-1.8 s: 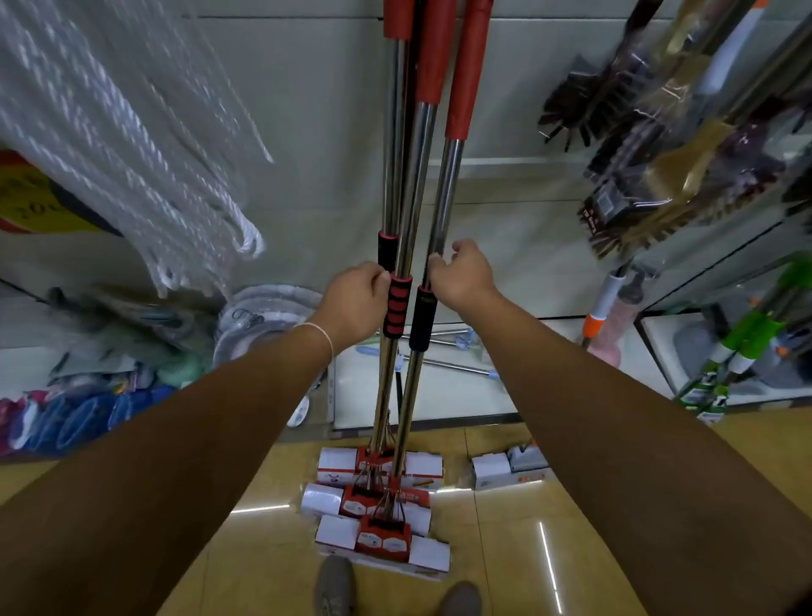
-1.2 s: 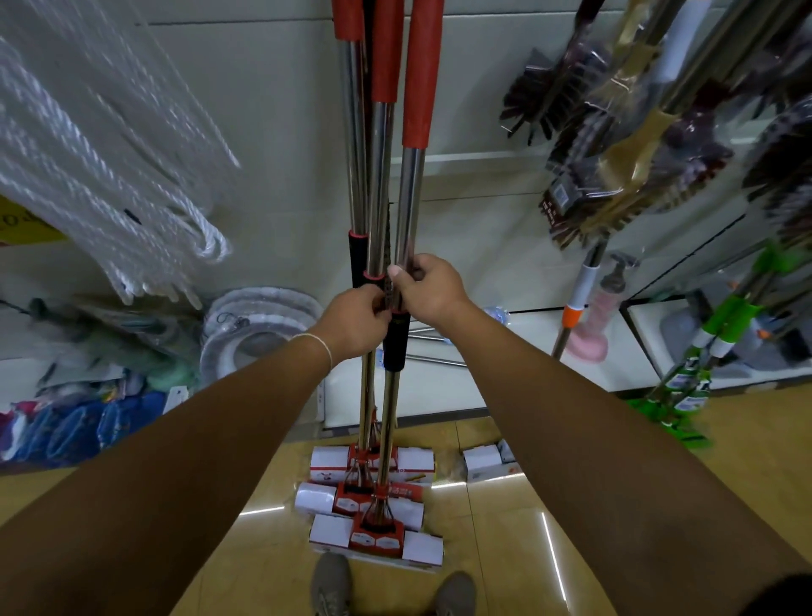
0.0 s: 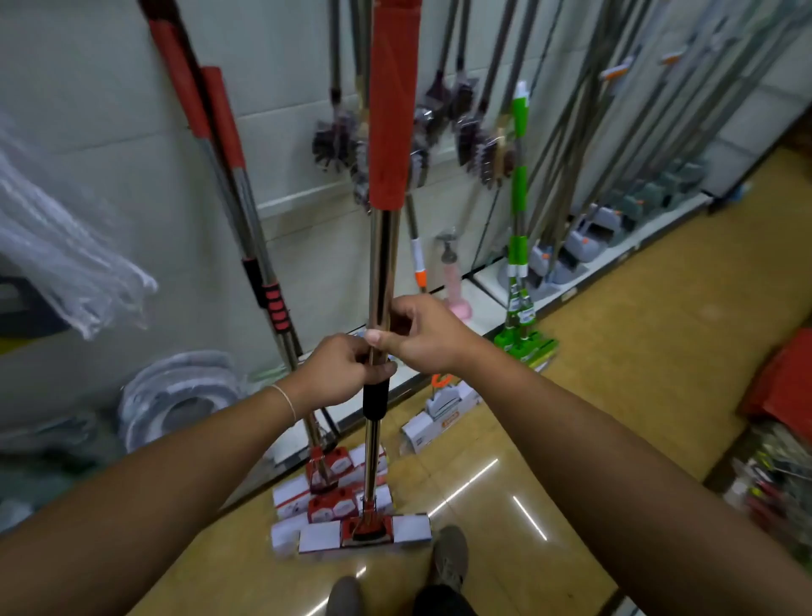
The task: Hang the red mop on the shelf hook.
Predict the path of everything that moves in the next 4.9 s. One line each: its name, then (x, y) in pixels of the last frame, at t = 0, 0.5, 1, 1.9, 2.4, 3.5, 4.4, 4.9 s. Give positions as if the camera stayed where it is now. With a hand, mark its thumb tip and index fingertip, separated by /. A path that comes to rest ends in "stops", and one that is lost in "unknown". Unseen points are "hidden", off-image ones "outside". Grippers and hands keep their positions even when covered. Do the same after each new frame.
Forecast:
red-handled sponge mop with black grip: (376, 396) (616, 279) outside outside outside outside outside outside
left hand: (393, 367)/(382, 374) (673, 228)/(637, 249) outside outside outside outside outside outside
right hand: (367, 332)/(379, 334) (671, 150)/(681, 186) outside outside outside outside outside outside

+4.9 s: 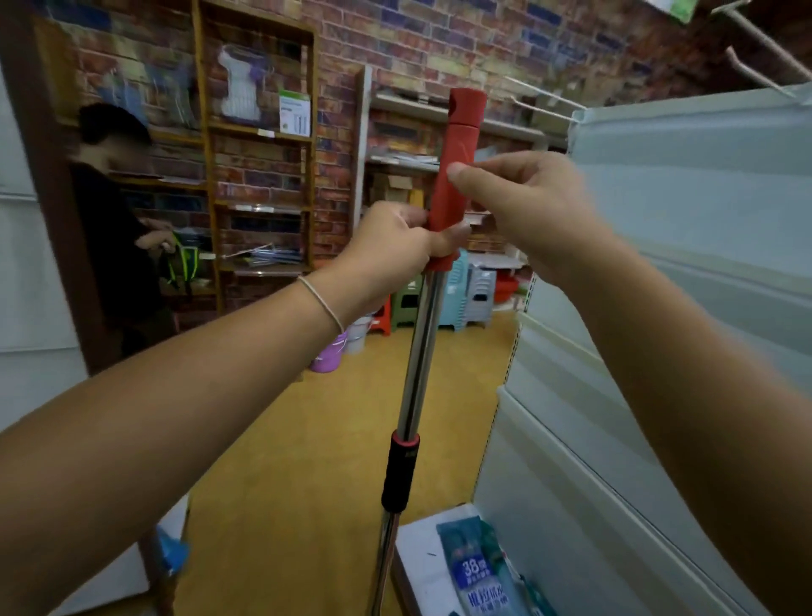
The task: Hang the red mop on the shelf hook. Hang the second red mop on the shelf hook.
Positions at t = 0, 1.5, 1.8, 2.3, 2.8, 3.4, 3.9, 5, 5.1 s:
red-handled sponge mop with black grip: (400, 472) (438, 270) (437, 239) (438, 225) (453, 231) (485, 248) (506, 253) (505, 265) (505, 265)
left hand: (466, 228)/(462, 232) (484, 191)/(486, 189) (492, 171)/(494, 174) (500, 156)/(502, 162) (512, 163)/(513, 171) (543, 171)/(542, 182) (561, 177)/(556, 185) (574, 210)/(582, 204) (588, 214)/(598, 210)
right hand: (450, 168)/(450, 187) (473, 146)/(473, 154) (486, 128)/(483, 137) (499, 114)/(498, 121) (511, 121)/(512, 130) (539, 134)/(542, 139) (558, 138)/(566, 147) (622, 191)/(630, 217) (634, 201)/(632, 230)

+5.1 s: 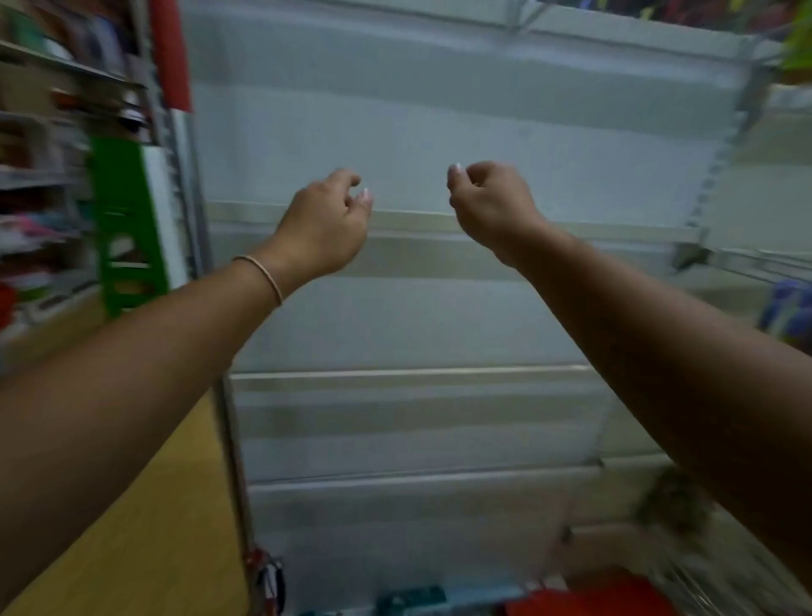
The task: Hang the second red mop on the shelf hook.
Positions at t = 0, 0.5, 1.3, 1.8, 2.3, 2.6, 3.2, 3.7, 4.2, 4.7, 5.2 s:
left hand: (365, 191)/(356, 178) (730, 294)/(704, 295) outside outside outside outside outside outside outside unknown
right hand: (455, 162)/(455, 209) outside outside outside outside outside outside outside unknown

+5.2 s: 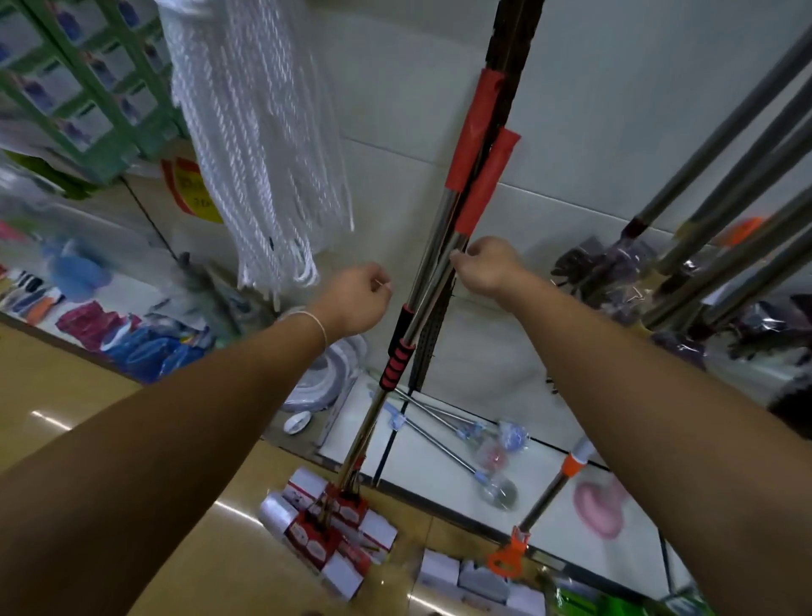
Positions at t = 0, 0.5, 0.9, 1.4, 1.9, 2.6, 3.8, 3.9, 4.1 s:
red-handled sponge mop with red-and-black ribbed grip: (395, 367) (396, 367) (368, 399) (353, 435) (357, 501) outside hidden hidden hidden
left hand: (388, 285)/(387, 283) (389, 299)/(389, 298) (406, 344)/(394, 329) (397, 372)/(389, 380) (426, 503)/(399, 486) unknown
right hand: (455, 249)/(462, 271) (448, 231)/(449, 239) (420, 263)/(427, 257) (389, 314)/(400, 308) (417, 430)/(428, 438) unknown

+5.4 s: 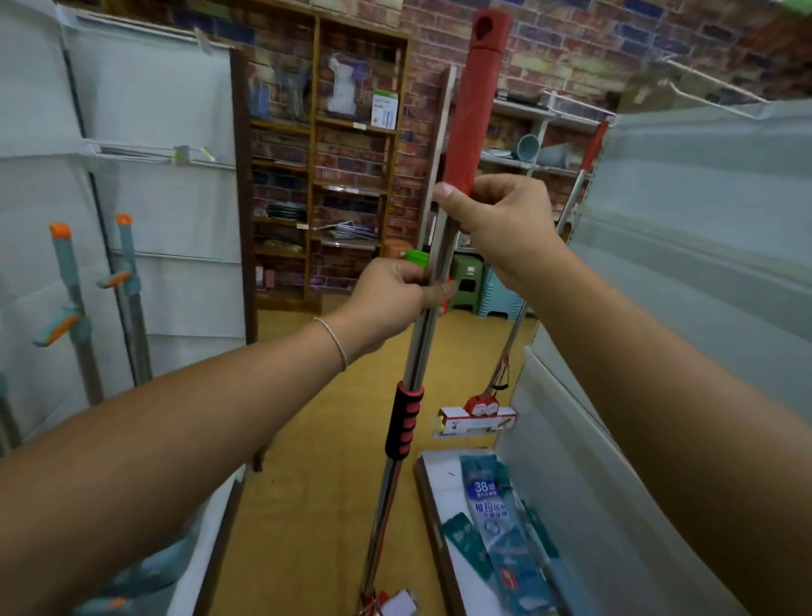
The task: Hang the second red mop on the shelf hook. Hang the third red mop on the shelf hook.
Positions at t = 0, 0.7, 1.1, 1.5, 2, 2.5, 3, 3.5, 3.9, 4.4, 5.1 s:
red-handled sponge mop with red-and-black ribbed grip: (403, 422) (401, 298) (400, 276) (404, 252) (432, 239) (462, 225) (477, 212) (486, 216) (500, 226) (516, 227) (518, 232)
left hand: (454, 284)/(451, 286) (428, 214)/(429, 220) (423, 213)/(424, 217) (437, 197)/(436, 200) (468, 196)/(468, 196) (502, 188)/(499, 183) (523, 174)/(522, 173) (533, 177)/(535, 177) (549, 184)/(550, 184) (561, 187)/(560, 194) (545, 200)/(552, 200)
right hand: (433, 185)/(440, 201) (422, 159)/(422, 167) (416, 166)/(419, 178) (429, 164)/(433, 168) (463, 160)/(468, 165) (496, 151)/(499, 158) (519, 139)/(522, 142) (533, 142)/(536, 148) (550, 149)/(552, 155) (566, 153)/(573, 156) (573, 177)/(572, 184)

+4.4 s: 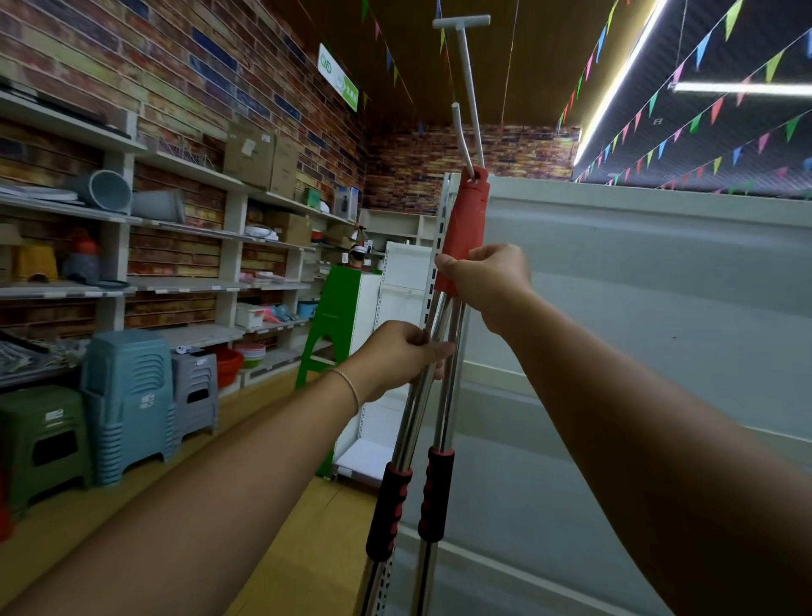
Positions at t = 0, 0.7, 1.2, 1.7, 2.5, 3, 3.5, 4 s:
red-handled sponge mop with red-and-black ribbed grip: (387, 512) (386, 514) (418, 491) hidden hidden hidden hidden hidden
left hand: (453, 343)/(441, 356) (424, 387)/(432, 379) (629, 463)/(622, 439) outside unknown
right hand: (436, 251)/(458, 262) (483, 319)/(488, 337) (751, 442)/(748, 449) unknown

